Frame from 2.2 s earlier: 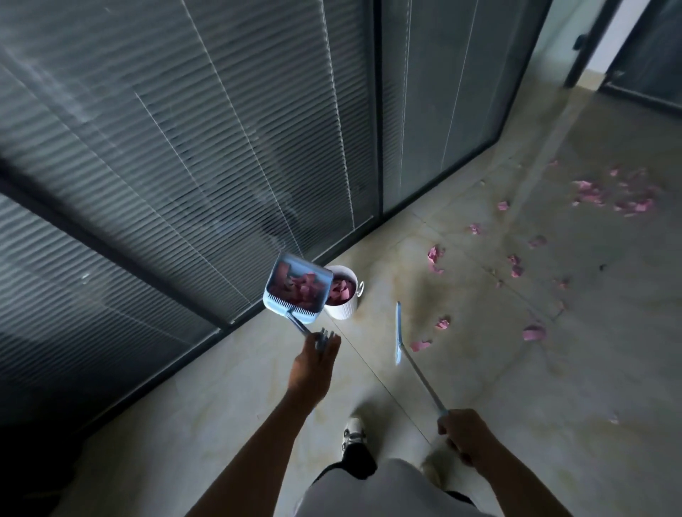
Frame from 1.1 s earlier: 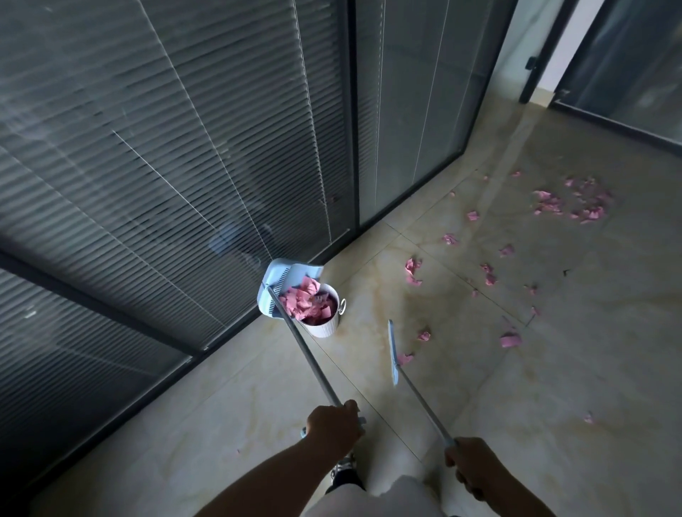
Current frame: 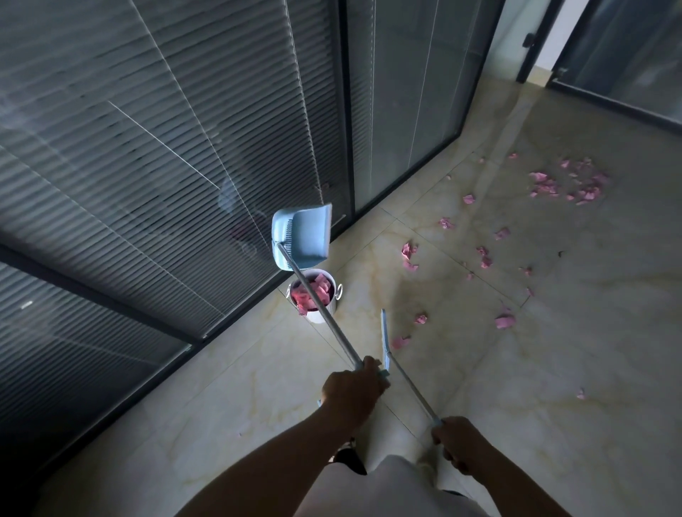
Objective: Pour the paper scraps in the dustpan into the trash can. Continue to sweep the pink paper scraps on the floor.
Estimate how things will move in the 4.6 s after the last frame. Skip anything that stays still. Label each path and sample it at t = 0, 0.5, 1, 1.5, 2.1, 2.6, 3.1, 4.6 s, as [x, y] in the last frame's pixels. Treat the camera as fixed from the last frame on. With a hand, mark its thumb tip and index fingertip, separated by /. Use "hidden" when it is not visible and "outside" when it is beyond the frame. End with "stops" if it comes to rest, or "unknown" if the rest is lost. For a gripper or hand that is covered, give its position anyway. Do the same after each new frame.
blue long-handled dustpan: [300, 238] [351, 242] [445, 236] [476, 213] [534, 204] [555, 185] [543, 165] [470, 148]
blue broom with metal handle: [392, 358] [379, 356] [433, 321] [545, 272] [630, 241] [672, 310] [679, 234] [575, 184]
bunch of pink paper scraps: [456, 269] [456, 269] [456, 269] [543, 222] [566, 197] [580, 177] [590, 164] [510, 140]
left hand: [389, 393]/[366, 375] [397, 293]/[380, 291] [433, 257]/[431, 258] [479, 225]/[476, 225] [536, 207]/[530, 212] [551, 187]/[545, 191] [537, 166]/[532, 169] [471, 156]/[469, 157]
right hand: [442, 447]/[440, 449] [426, 419]/[431, 425] [500, 369]/[509, 368] [606, 318]/[613, 318] [650, 312]/[652, 307] [644, 338]/[640, 345] [635, 241]/[645, 228] [576, 207]/[574, 199]

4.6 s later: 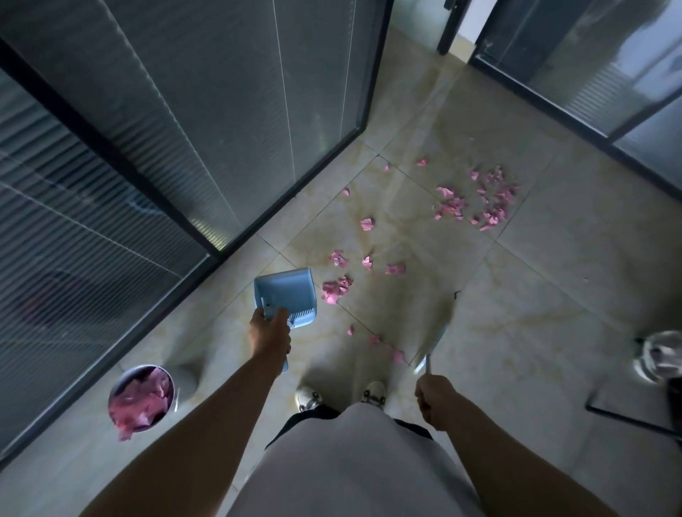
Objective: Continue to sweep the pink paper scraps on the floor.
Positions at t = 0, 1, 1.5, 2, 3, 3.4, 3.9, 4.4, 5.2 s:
blue long-handled dustpan: [286, 296] [226, 314] [278, 266] [316, 241] [287, 316] [254, 383] [272, 393] [326, 335] [353, 324]
blue broom with metal handle: [428, 356] [368, 289] [405, 201] [394, 157] [360, 259] [302, 295] [323, 330] [384, 297] [434, 237]
bunch of pink paper scraps: [346, 284] [316, 294] [354, 258] [374, 224] [354, 284] [347, 297] [353, 291] [375, 281] [386, 277]
left hand: [284, 315]/[282, 313] [242, 323]/[236, 319] [273, 284]/[273, 282] [311, 267]/[312, 265] [285, 345]/[286, 346] [266, 397]/[265, 394] [282, 409]/[277, 407] [322, 355]/[323, 355] [345, 340]/[339, 340]
right hand: [424, 396]/[419, 394] [369, 322]/[365, 319] [414, 238]/[405, 235] [432, 177]/[431, 182] [441, 275]/[443, 271] [376, 296]/[386, 306] [391, 325]/[399, 328] [451, 311]/[465, 317] [501, 280]/[502, 283]

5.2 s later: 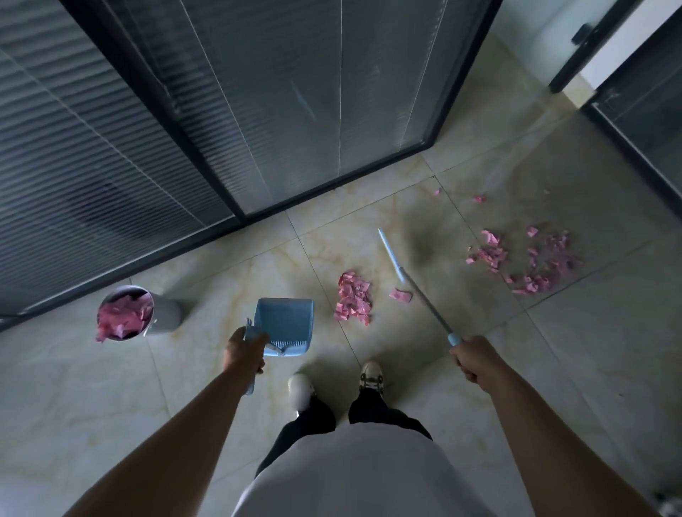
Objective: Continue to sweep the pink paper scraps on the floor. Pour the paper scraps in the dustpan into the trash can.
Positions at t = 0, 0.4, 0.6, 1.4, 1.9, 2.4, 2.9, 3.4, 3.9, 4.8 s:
blue long-handled dustpan: [282, 326] [289, 331] [290, 332] [288, 322] [295, 319] [300, 322] [291, 334] [287, 338] [283, 348] [54, 382]
blue broom with metal handle: [405, 275] [426, 307] [388, 305] [359, 294] [348, 282] [325, 313] [371, 321] [308, 340] [330, 319] [224, 320]
bunch of pink paper scraps: [353, 297] [353, 297] [341, 294] [318, 288] [324, 287] [300, 319] [296, 333] [292, 335] [284, 347] [92, 359]
left hand: [264, 338]/[262, 336] [260, 340]/[260, 343] [263, 334]/[262, 342] [276, 334]/[276, 337] [273, 325]/[274, 329] [277, 323]/[275, 323] [269, 330]/[267, 328] [271, 336]/[268, 336] [250, 347]/[248, 347] outside/[4, 450]
right hand: [456, 349]/[455, 354] [431, 365]/[441, 366] [396, 369]/[402, 367] [389, 369]/[395, 365] [392, 351]/[392, 343] [397, 396]/[396, 381] [399, 413]/[404, 405] [352, 424]/[355, 422] [372, 416]/[371, 411] [289, 376]/[286, 377]

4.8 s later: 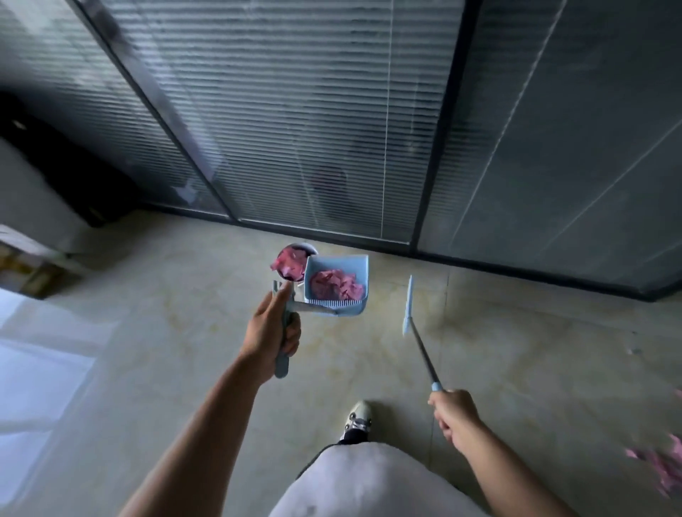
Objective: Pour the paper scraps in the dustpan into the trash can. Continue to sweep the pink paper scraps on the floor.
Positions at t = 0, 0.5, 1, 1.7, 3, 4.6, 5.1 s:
blue long-handled dustpan: [336, 285] [251, 243] [253, 242] [261, 234] [257, 219] outside outside
blue broom with metal handle: [410, 321] [375, 311] [380, 309] [387, 311] [362, 310] hidden outside
bunch of pink paper scraps: [336, 285] [249, 244] [268, 247] [287, 249] [287, 253] hidden hidden
left hand: [289, 284]/[292, 304] [300, 297]/[287, 299] [324, 328]/[307, 318] [320, 344]/[317, 334] [323, 365]/[317, 344] outside outside
right hand: [434, 405]/[430, 404] [411, 395]/[405, 397] [412, 395]/[406, 397] [422, 407]/[418, 411] [396, 404]/[392, 407] unknown

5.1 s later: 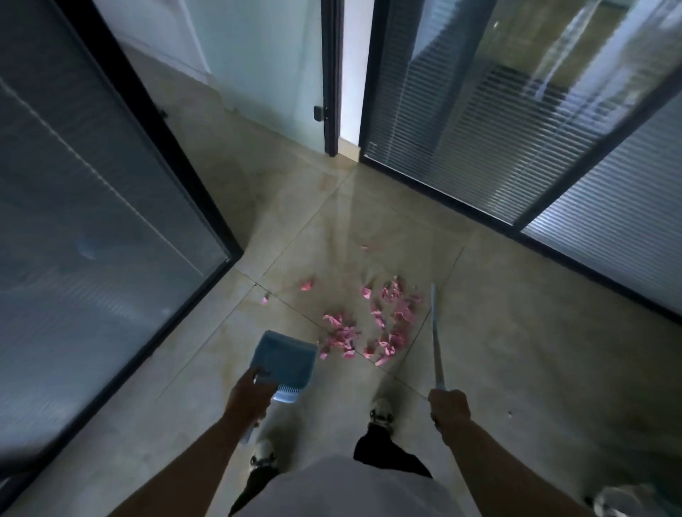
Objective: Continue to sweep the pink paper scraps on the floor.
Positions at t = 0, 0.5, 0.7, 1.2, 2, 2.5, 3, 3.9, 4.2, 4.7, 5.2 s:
blue long-handled dustpan: [283, 366] [314, 360] [309, 374] [290, 381] [282, 370] [285, 365] [286, 356] [284, 353] [283, 358] [279, 370] [264, 387]
blue broom with metal handle: [436, 336] [444, 288] [422, 294] [372, 336] [367, 296] [330, 330] [350, 274] [290, 272] [269, 291] [321, 322] [277, 307]
bunch of pink paper scraps: [372, 323] [372, 323] [377, 313] [348, 333] [323, 344] [322, 345] [318, 341] [318, 341] [318, 341] [318, 353] [316, 358]
left hand: [274, 383]/[270, 379] [268, 402]/[261, 392] [264, 407]/[258, 395] [261, 394]/[258, 381] [254, 391]/[255, 385] [254, 385]/[256, 380] [256, 385]/[256, 382] [257, 385]/[256, 381] [256, 388]/[254, 384] [248, 403]/[249, 394] [230, 429]/[228, 423]
right hand: [433, 398]/[433, 408] [458, 330]/[461, 330] [443, 353]/[442, 351] [406, 390]/[406, 384] [417, 343]/[420, 344] [398, 387]/[396, 377] [423, 332]/[427, 330] [329, 309]/[331, 306] [339, 301]/[339, 298] [423, 338]/[407, 322] [372, 336]/[359, 324]

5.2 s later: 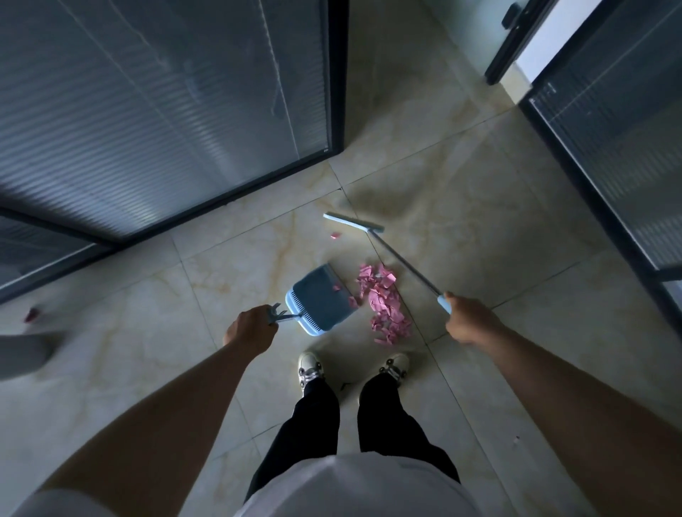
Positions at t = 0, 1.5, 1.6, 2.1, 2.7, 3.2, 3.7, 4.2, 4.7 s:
blue long-handled dustpan: [320, 301] [326, 296] [327, 297] [304, 323] [203, 426] outside outside outside outside
blue broom with metal handle: [370, 231] [358, 304] [370, 300] [436, 352] [362, 438] outside outside outside outside
bunch of pink paper scraps: [384, 304] [330, 304] [329, 304] [304, 329] [215, 417] outside outside outside outside
left hand: [274, 320]/[274, 313] [287, 296]/[293, 288] [286, 298]/[291, 289] [252, 325]/[252, 313] [128, 467]/[126, 454] outside outside outside outside
right hand: [459, 319]/[447, 296] [434, 439]/[437, 425] [438, 449]/[444, 432] [449, 477]/[463, 471] outside outside outside outside outside

